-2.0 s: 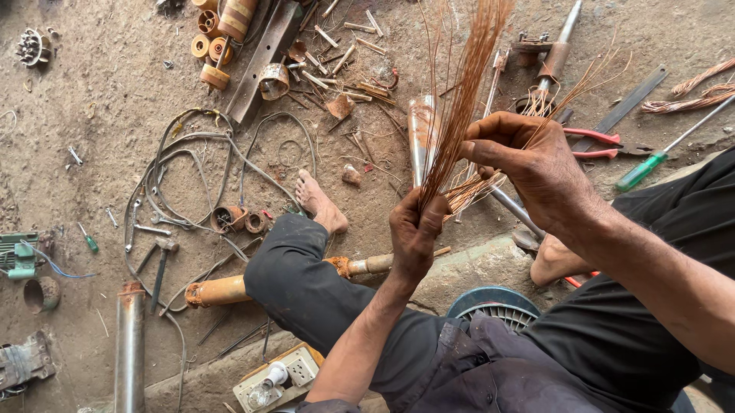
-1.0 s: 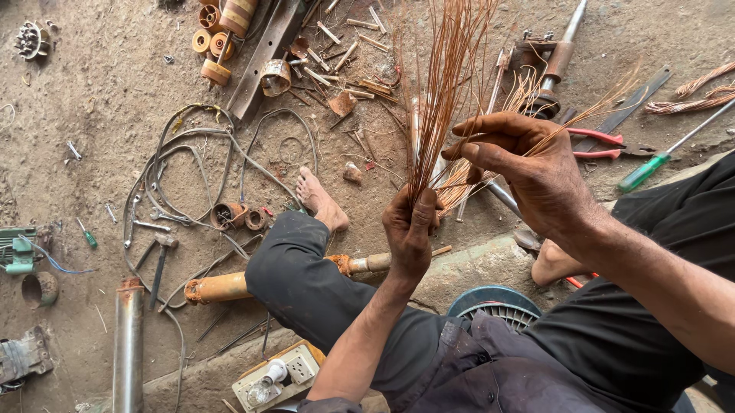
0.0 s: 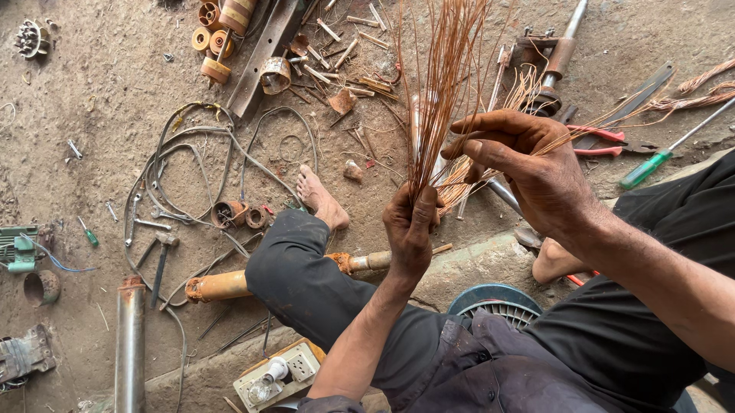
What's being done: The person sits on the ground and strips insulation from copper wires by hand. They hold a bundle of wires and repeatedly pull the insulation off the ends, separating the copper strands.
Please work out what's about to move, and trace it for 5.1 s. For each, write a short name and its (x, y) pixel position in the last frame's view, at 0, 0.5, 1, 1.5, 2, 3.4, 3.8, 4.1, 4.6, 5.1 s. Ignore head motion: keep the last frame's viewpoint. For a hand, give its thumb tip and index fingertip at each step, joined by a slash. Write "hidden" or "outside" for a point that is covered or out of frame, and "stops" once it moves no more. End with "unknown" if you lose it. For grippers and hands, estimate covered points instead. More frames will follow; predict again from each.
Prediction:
left hand: (426, 194)/(439, 203) (431, 194)/(441, 202) (433, 194)/(445, 202) (433, 196)/(445, 205) (432, 196)/(445, 206) (427, 194)/(436, 180) (427, 195)/(437, 178) (427, 195)/(437, 178) (425, 193)/(436, 177) (420, 194)/(433, 173)
right hand: (474, 149)/(460, 129) (471, 161)/(460, 136) (465, 169)/(452, 144) (459, 162)/(456, 152) (466, 152)/(454, 137) (475, 145)/(456, 121) (476, 144)/(456, 122) (476, 144)/(457, 123) (477, 141)/(460, 129) (482, 135)/(475, 133)

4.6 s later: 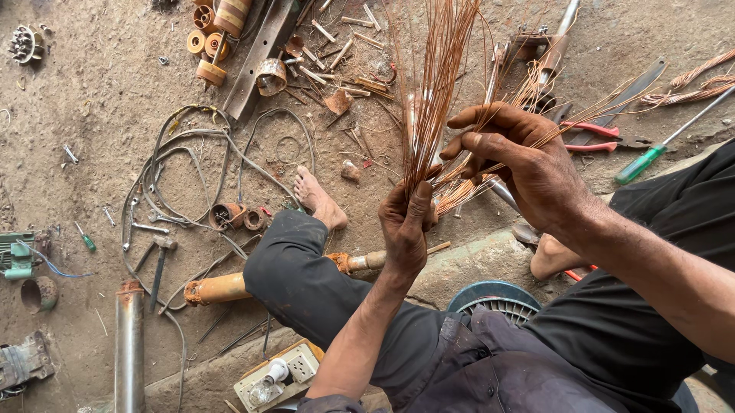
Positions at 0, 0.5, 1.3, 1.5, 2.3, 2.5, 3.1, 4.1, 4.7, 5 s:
bundle of copper wire strands: (424, 141) (419, 144) (406, 139) (422, 139) (413, 138) (406, 138) (363, 136) (362, 142) (356, 142) (356, 143)
left hand: (423, 191)/(434, 175) (417, 192)/(431, 171) (413, 182)/(428, 167) (419, 183)/(442, 180) (413, 189)/(429, 188) (408, 188)/(425, 187) (373, 190)/(391, 191) (371, 188)/(388, 190) stops
right hand: (474, 138)/(457, 126) (479, 132)/(472, 130) (486, 125)/(472, 116) (483, 130)/(464, 119) (469, 156)/(458, 97) (467, 161)/(466, 74) (482, 166)/(472, 166) (475, 160)/(459, 155) (476, 154)/(459, 154) (483, 144)/(459, 153)

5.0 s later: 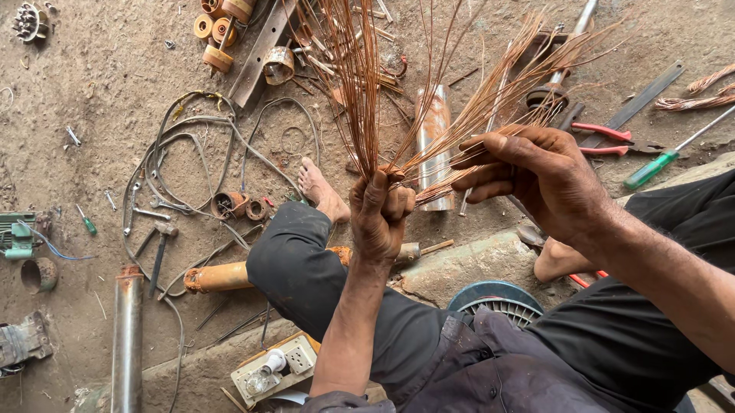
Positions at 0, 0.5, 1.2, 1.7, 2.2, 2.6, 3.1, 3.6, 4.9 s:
right hand: (500, 138)/(473, 147) (504, 145)/(480, 142) (492, 134)/(469, 114) (486, 138)/(470, 138) (490, 141)/(472, 136) (491, 140)/(475, 135) (496, 145)/(488, 144) (498, 134)/(488, 133) (501, 134)/(487, 134)

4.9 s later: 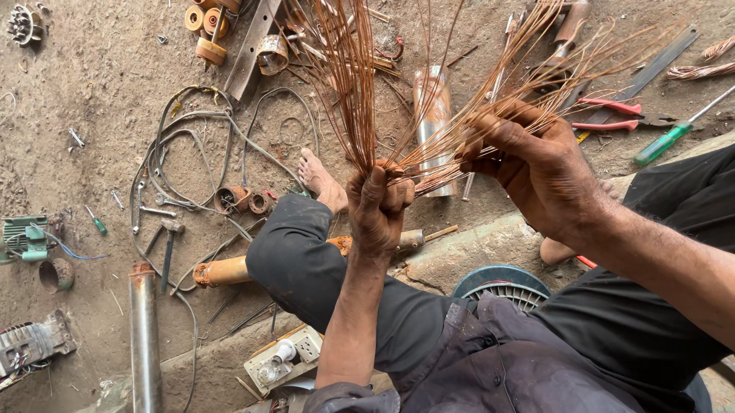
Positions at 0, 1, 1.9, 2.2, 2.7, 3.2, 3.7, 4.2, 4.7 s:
right hand: (494, 124)/(480, 124) (489, 130)/(471, 124) (489, 134)/(461, 122) (490, 135)/(468, 129) (486, 137)/(469, 134) (484, 139)/(471, 139) (482, 142)/(462, 136) (484, 140)/(462, 138) (486, 143)/(474, 135)

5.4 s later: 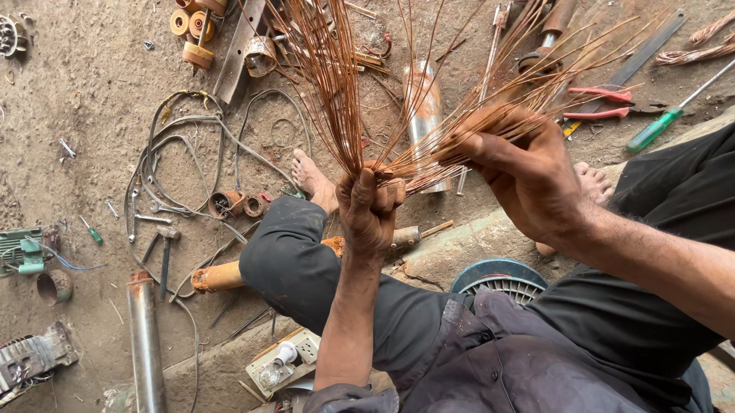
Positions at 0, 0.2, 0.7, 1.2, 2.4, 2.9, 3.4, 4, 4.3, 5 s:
bundle of copper wire strands: (349, 133) (349, 134) (355, 135) (356, 134) (357, 134) (356, 133) (355, 133) (368, 134) (379, 136) (394, 136)
left hand: (363, 177)/(377, 181) (363, 178)/(377, 180) (368, 180)/(384, 169) (368, 180)/(384, 170) (369, 179)/(382, 174) (366, 177)/(384, 173) (365, 176)/(381, 173) (383, 173)/(397, 165) (395, 171)/(404, 163) (395, 178)/(412, 158)
right hand: (472, 144)/(463, 137) (481, 146)/(475, 132) (476, 126)/(460, 123) (475, 131)/(453, 111) (480, 127)/(470, 119) (482, 125)/(463, 117) (478, 127)/(461, 113) (463, 159)/(455, 122) (474, 142)/(476, 141) (491, 114)/(462, 132)

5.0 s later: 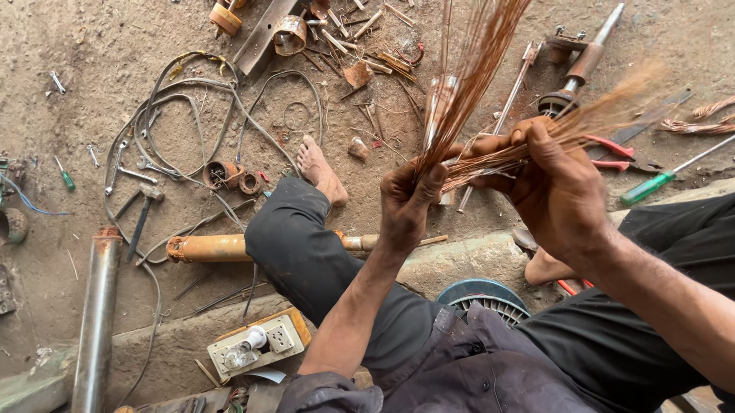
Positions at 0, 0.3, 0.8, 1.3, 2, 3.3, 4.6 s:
bundle of copper wire strands: (446, 133) (455, 131) (499, 122) (490, 125) (468, 133) (513, 135) (460, 132)
left hand: (439, 173)/(455, 159) (429, 174)/(451, 184) (458, 179)/(471, 189) (458, 176)/(475, 178) (445, 175)/(468, 181) (471, 193)/(486, 203) (445, 182)/(461, 187)
right hand: (546, 129)/(513, 141) (503, 130)/(487, 151) (509, 144)/(502, 125) (519, 134)/(510, 127) (521, 138)/(519, 125) (688, 8)/(633, 26) (509, 156)/(489, 128)

